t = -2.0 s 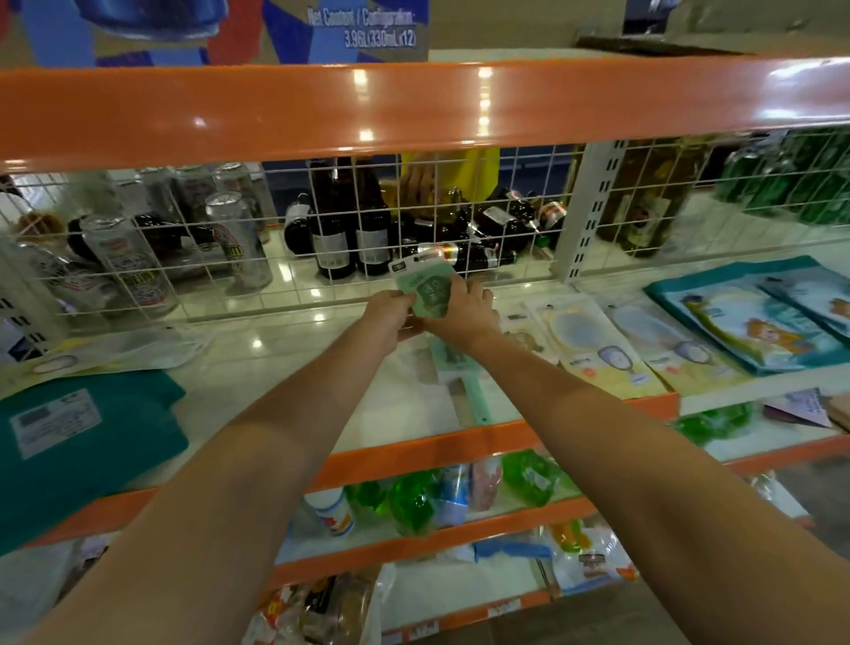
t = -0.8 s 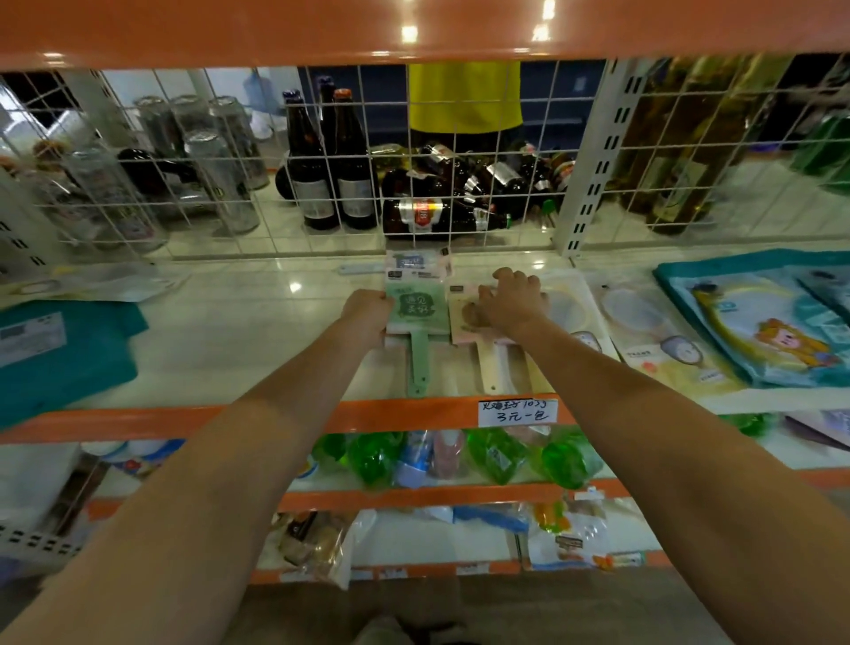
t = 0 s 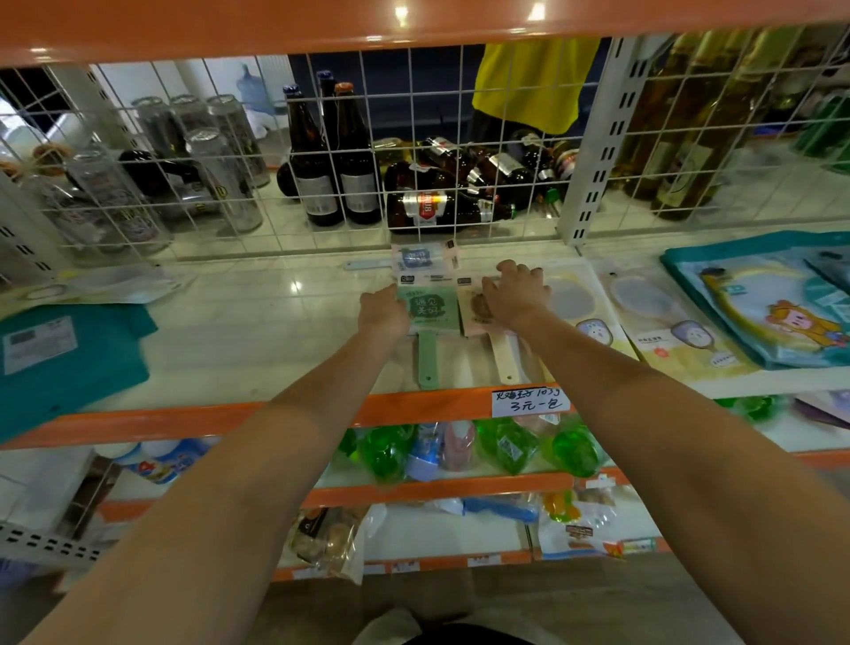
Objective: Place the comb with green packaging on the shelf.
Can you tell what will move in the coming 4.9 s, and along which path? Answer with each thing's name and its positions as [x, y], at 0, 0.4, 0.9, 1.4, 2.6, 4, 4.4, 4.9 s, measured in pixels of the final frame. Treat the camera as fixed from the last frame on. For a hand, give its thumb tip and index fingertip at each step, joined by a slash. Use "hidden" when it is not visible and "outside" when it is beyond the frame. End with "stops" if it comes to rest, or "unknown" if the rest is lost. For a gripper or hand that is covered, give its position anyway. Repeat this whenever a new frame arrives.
comb in blue packaging: [418, 258] [418, 258] [418, 258] [416, 260] [372, 240] [454, 221] [502, 245] [492, 298]
left hand: [396, 297]/[399, 289] [398, 296]/[390, 290] [377, 257]/[382, 240] [379, 267]/[377, 259] [324, 256]/[330, 239] [383, 235]/[381, 233] [417, 249]/[413, 238] [433, 272]/[424, 265]
right hand: [488, 275]/[502, 268] [480, 266]/[495, 258] [470, 250]/[483, 238] [474, 248]/[489, 238] [424, 241]/[438, 231] [466, 219]/[469, 220] [517, 241]/[519, 240] [508, 288]/[502, 298]

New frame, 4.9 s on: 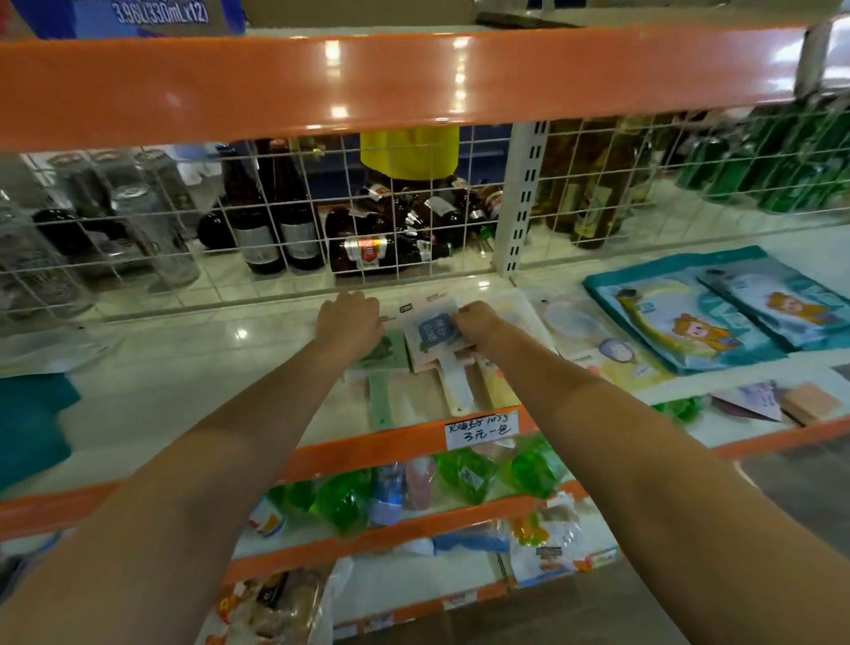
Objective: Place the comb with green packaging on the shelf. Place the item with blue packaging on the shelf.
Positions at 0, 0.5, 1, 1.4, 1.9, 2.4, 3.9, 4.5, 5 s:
teal cartoon mirror pouch: [27, 432] [27, 432] [27, 432] [27, 432] [27, 432] [27, 432] outside outside outside
left hand: [378, 313]/[370, 306] [376, 318]/[369, 312] [388, 319]/[383, 311] [395, 317]/[389, 308] [373, 312]/[367, 300] [243, 325]/[236, 320] outside outside outside
right hand: [451, 322]/[447, 332] [468, 318]/[475, 316] [460, 324]/[466, 320] [463, 315]/[471, 309] [429, 305]/[434, 295] [306, 306]/[308, 290] outside unknown

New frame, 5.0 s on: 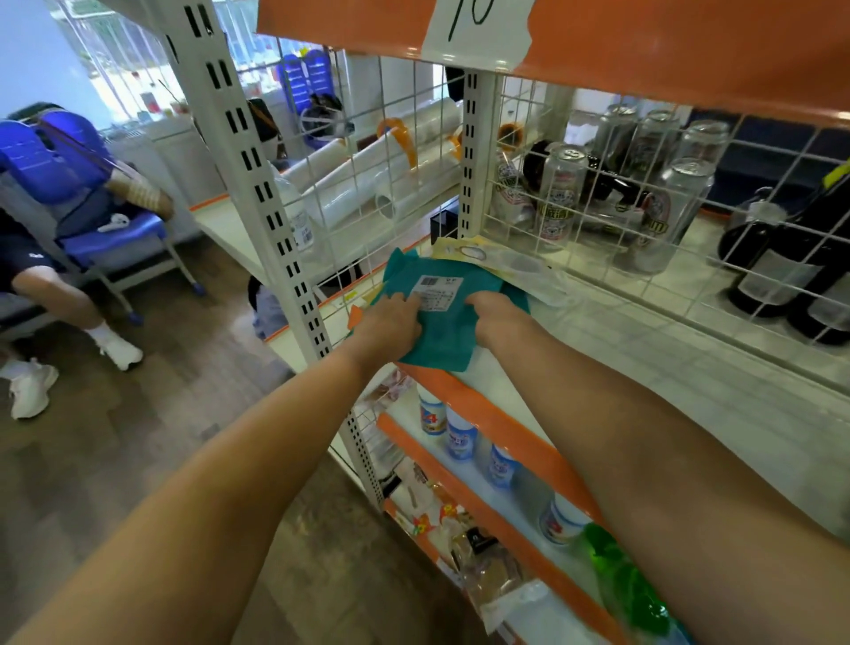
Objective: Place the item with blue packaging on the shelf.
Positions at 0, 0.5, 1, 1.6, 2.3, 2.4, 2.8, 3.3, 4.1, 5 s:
teal cartoon mirror pouch: [437, 310] [436, 332] [652, 416] outside hidden hidden hidden hidden hidden hidden
left hand: [417, 311]/[413, 299] [413, 285]/[406, 281] [540, 306]/[528, 289] outside outside outside unknown
right hand: [462, 303]/[461, 303] [490, 318]/[489, 315] [664, 364]/[654, 359] outside unknown

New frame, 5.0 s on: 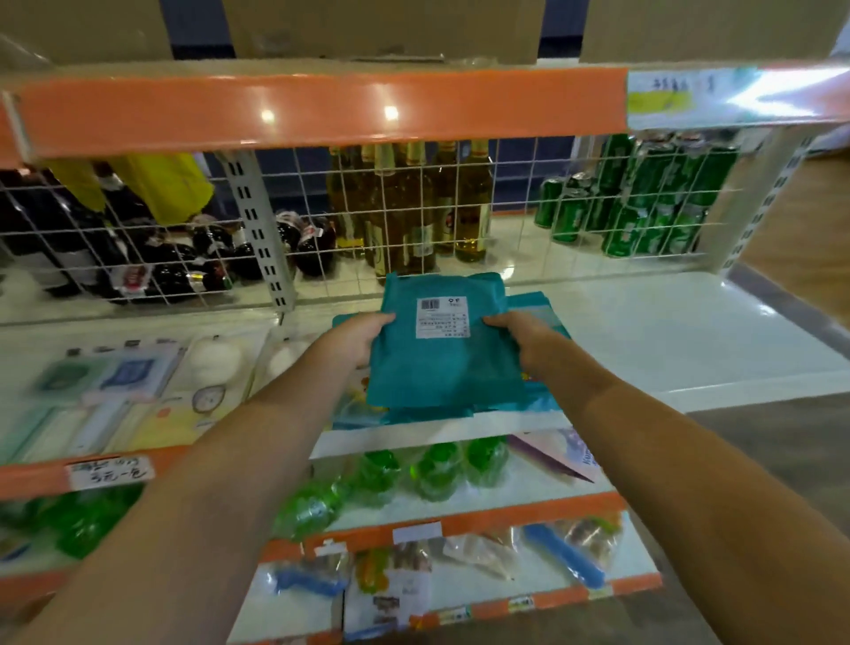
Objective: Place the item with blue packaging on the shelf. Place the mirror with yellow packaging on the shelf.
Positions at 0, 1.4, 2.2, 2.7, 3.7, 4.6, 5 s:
teal cartoon mirror pouch: [444, 340] [419, 268] [409, 306] [402, 322] [404, 363] stops
left hand: [399, 317]/[407, 326] [340, 300]/[352, 309] [354, 305]/[359, 315] [343, 329]/[354, 333] [351, 362]/[337, 368] [289, 362]/[279, 357] [150, 371]/[137, 369]
right hand: [480, 324]/[478, 329] [463, 275]/[468, 258] [458, 308]/[455, 287] [481, 326]/[473, 322] [476, 326]/[471, 319] [369, 335]/[370, 314] [218, 359]/[229, 338]

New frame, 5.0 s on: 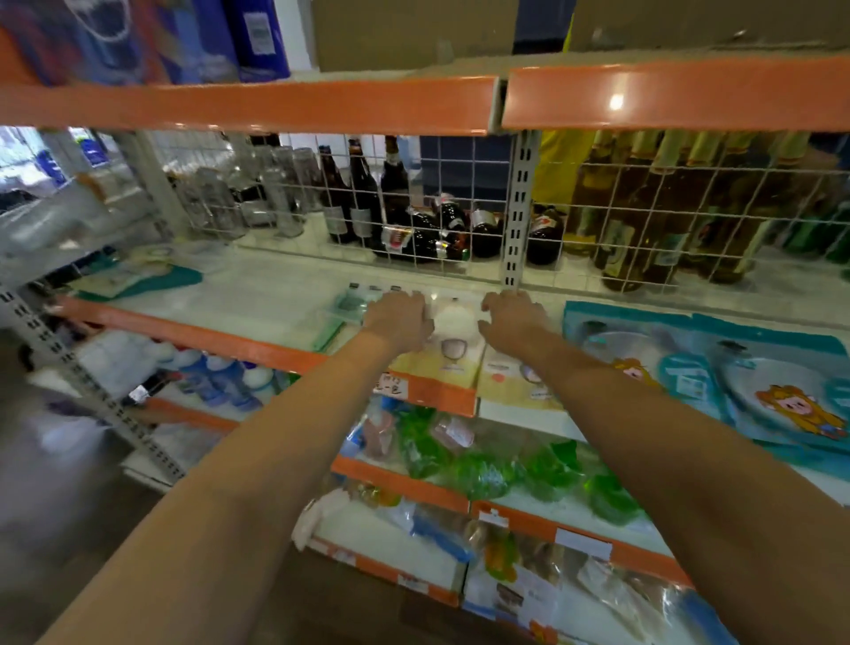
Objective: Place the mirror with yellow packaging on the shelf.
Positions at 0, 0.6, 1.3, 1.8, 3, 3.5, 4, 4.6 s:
left hand: [434, 314]/[418, 309] [277, 307]/[270, 298] [198, 286]/[188, 278] [149, 278]/[148, 266] [168, 267]/[170, 257] [159, 268]/[160, 272] [158, 286]/[156, 286] [138, 282]/[143, 292]
right hand: [481, 318]/[487, 302] [299, 318]/[314, 306] [208, 271]/[216, 259] [175, 270]/[182, 259] [182, 270]/[191, 264] [181, 271]/[192, 266] [180, 267]/[194, 278] [171, 272]/[195, 273]

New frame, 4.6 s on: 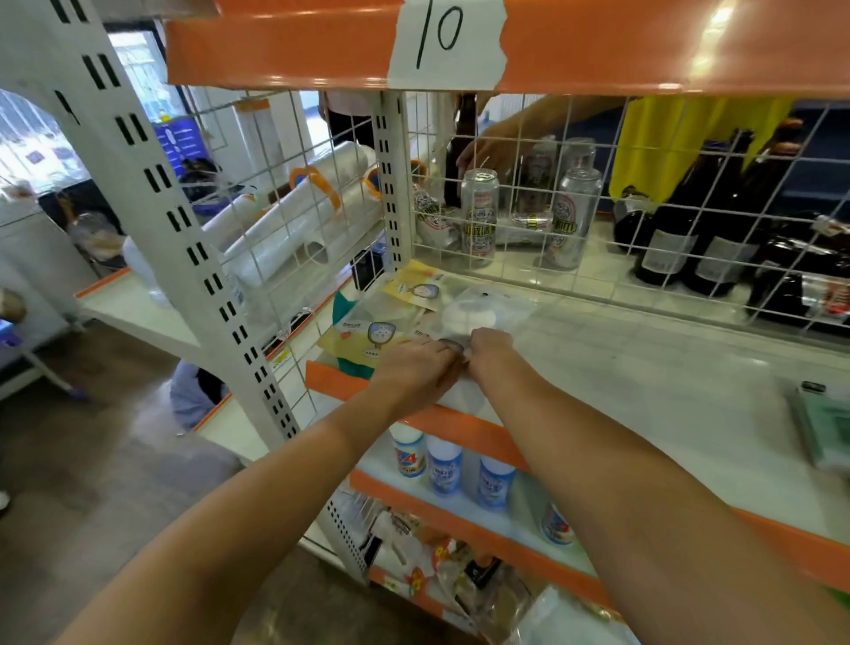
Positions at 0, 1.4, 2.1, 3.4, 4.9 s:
mirror in yellow packaging: [458, 309] [842, 387] outside outside outside
left hand: [455, 359]/[444, 368] [707, 334]/[686, 330] outside outside outside
right hand: [466, 332]/[483, 329] outside outside outside outside

